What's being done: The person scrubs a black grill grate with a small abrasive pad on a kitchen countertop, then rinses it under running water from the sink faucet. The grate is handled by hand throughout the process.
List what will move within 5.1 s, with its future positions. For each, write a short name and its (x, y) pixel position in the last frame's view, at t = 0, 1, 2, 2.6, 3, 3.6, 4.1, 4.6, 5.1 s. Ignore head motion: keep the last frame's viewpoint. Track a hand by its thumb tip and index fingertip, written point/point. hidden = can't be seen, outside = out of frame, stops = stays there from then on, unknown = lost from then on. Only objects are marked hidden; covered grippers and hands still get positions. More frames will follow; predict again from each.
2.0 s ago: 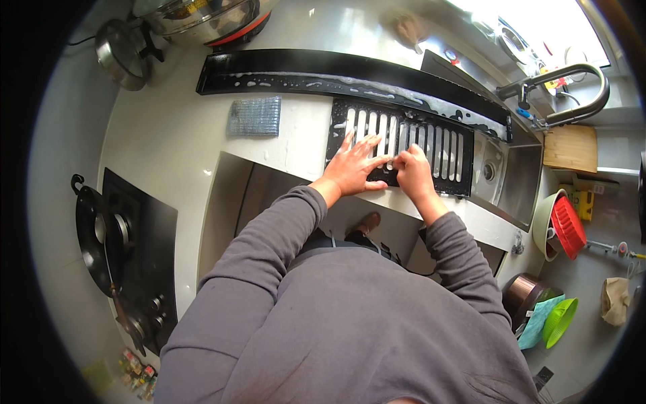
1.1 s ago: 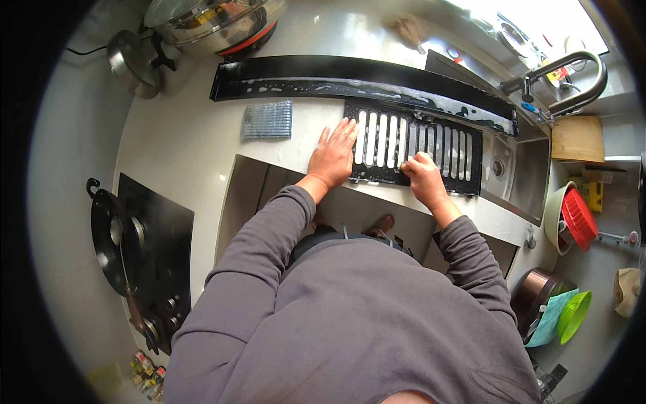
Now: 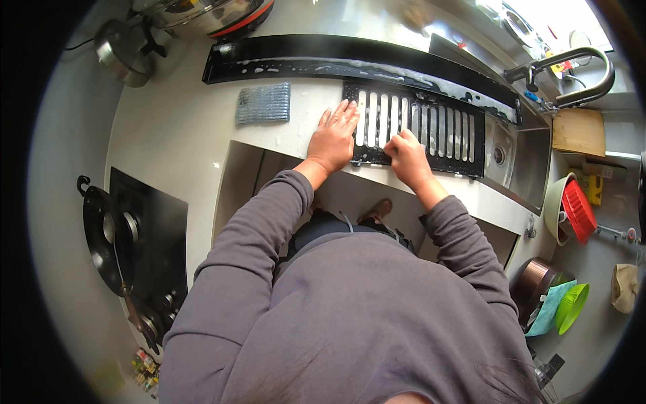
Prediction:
small steel wool scrubbing pad: (389, 153) (348, 152) (343, 143) (357, 132) (359, 143) (366, 110) (363, 96) (364, 88) (399, 96)
left hand: (349, 134)/(356, 112) (348, 129)/(359, 113) (337, 128)/(347, 107) (345, 142)/(347, 109) (348, 144)/(348, 112) stops
right hand: (390, 149)/(392, 148) (359, 155)/(355, 150) (347, 153)/(346, 148) (359, 136)/(364, 133) (362, 146)/(366, 144) (369, 110)/(371, 109) (366, 97)/(369, 95) (368, 89)/(369, 87) (402, 96)/(403, 97)

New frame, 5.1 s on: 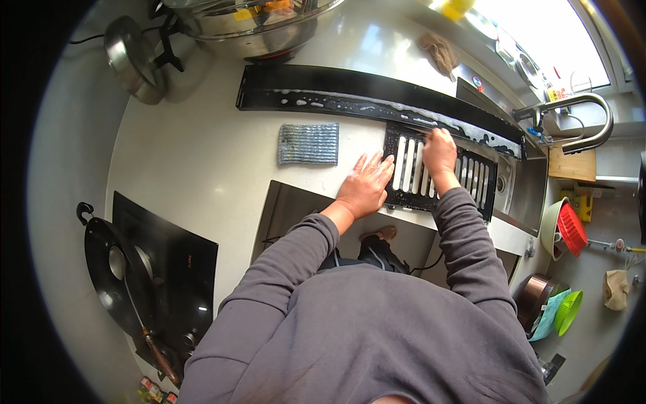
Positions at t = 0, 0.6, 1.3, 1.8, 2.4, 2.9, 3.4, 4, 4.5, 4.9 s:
small steel wool scrubbing pad: (427, 137) (421, 137) (415, 169) (411, 186) (418, 178) (426, 166) (424, 187) (428, 170) (417, 137) (410, 185)
right hand: (430, 138)/(430, 139) (422, 134)/(425, 136) (420, 162)/(419, 164) (415, 179)/(418, 182) (421, 172)/(422, 173) (428, 167)/(429, 169) (429, 182)/(429, 185) (433, 173)/(431, 174) (417, 138)/(419, 137) (417, 173)/(417, 176)

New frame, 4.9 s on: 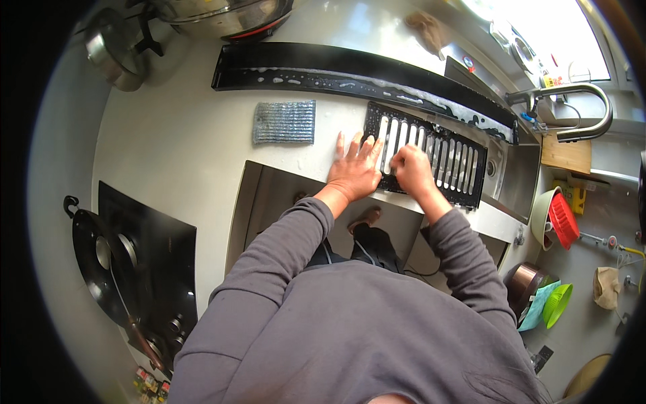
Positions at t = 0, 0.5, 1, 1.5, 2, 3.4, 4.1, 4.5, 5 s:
small steel wool scrubbing pad: (394, 166) (395, 163) (391, 124) (388, 138) (381, 174) (422, 146) (416, 163) (412, 144) (408, 169)
left hand: (376, 169)/(380, 140) (377, 169)/(382, 140) (378, 169)/(381, 139) (374, 167)/(378, 144) (373, 163)/(374, 145) (391, 175)/(399, 147) stops
right hand: (400, 153)/(401, 156) (400, 161)/(400, 162) (395, 123)/(395, 124) (392, 135)/(392, 138) (387, 168)/(387, 169) (425, 148)/(425, 150) (421, 156)/(421, 158) (416, 140)/(415, 141) (412, 163)/(411, 164)

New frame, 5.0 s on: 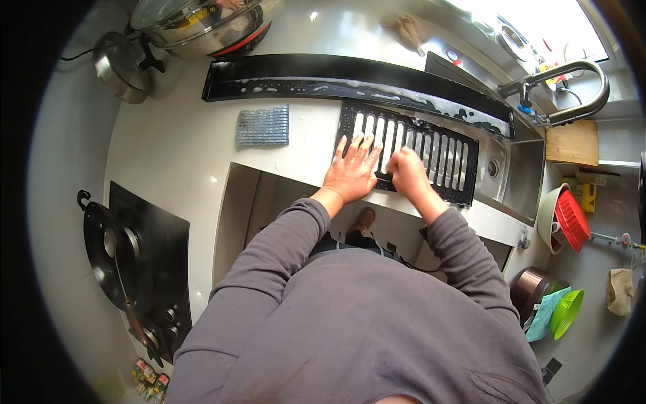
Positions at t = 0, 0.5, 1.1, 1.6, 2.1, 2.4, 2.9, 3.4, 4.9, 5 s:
small steel wool scrubbing pad: (391, 168) (416, 132) (411, 160) (412, 158) (413, 152) (412, 153) (416, 133) (418, 132) (420, 134) (427, 137)
right hand: (395, 162)/(394, 163) (419, 139)/(416, 138) (419, 163)/(413, 159) (419, 162)/(413, 156) (420, 161)/(414, 155) (419, 158)/(412, 151) (418, 141)/(414, 135) (422, 140)/(416, 131) (427, 146)/(420, 139) (433, 148)/(428, 142)

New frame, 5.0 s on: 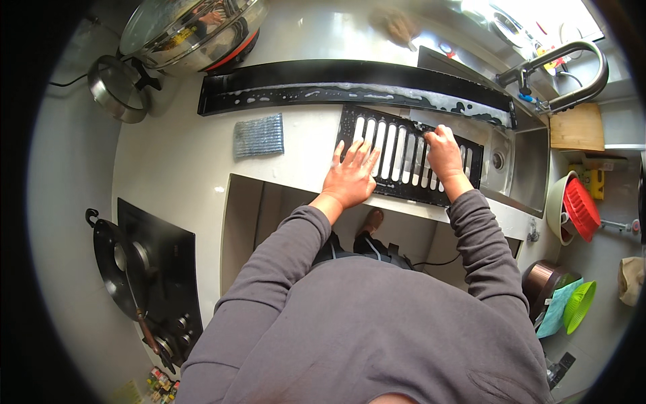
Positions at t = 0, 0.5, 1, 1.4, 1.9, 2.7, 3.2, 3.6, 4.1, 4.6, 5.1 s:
black slotted grill grate: (410, 158) (407, 159) (402, 160) (398, 158) (394, 158) (400, 157) (401, 158) (400, 156) (407, 157) (408, 156) (409, 152)
small steel wool scrubbing pad: (426, 134) (471, 148) (461, 151) (459, 152) (456, 153) (460, 154) (461, 177) stops
left hand: (369, 180)/(375, 151) (363, 172)/(370, 151) (413, 134)/(403, 118) (408, 133)/(401, 122) (392, 126)/(394, 120) (400, 125)/(402, 121) (393, 119)/(395, 115) (392, 120)/(392, 119) (393, 120)/(397, 121) (420, 127)/(421, 127) (442, 130)/(443, 133)
right hand: (433, 145)/(427, 139) (472, 146)/(471, 142) (462, 153)/(462, 149) (458, 154)/(459, 150) (457, 154)/(457, 151) (459, 155)/(459, 151) (460, 178)/(462, 175) (457, 177)/(458, 175) stops

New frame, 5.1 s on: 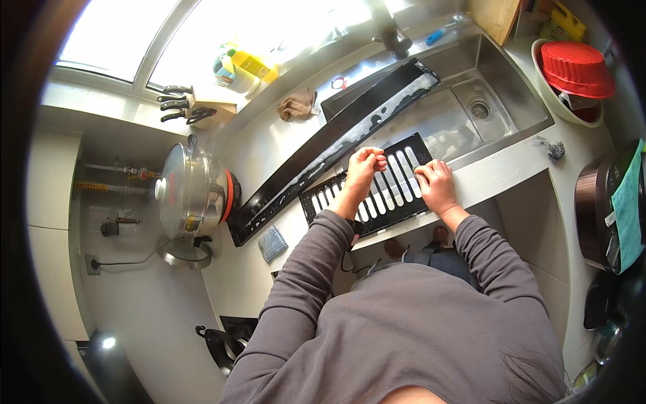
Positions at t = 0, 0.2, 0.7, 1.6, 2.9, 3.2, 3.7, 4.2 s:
small steel wool scrubbing pad: (419, 175) (418, 174) (417, 143) (416, 154) (369, 170) (377, 172) (373, 171) (364, 174)
left hand: (376, 151)/(381, 152) (380, 148)/(385, 146) (405, 145)/(402, 146) (348, 190)/(350, 185) (365, 214)/(342, 186) unknown
right hand: (419, 176)/(419, 174) (419, 176)/(419, 175) (420, 149)/(420, 139) (420, 149)/(415, 143) (379, 177)/(372, 175) (383, 175)/(378, 174) (378, 173)/(374, 171) (374, 172)/(369, 173)

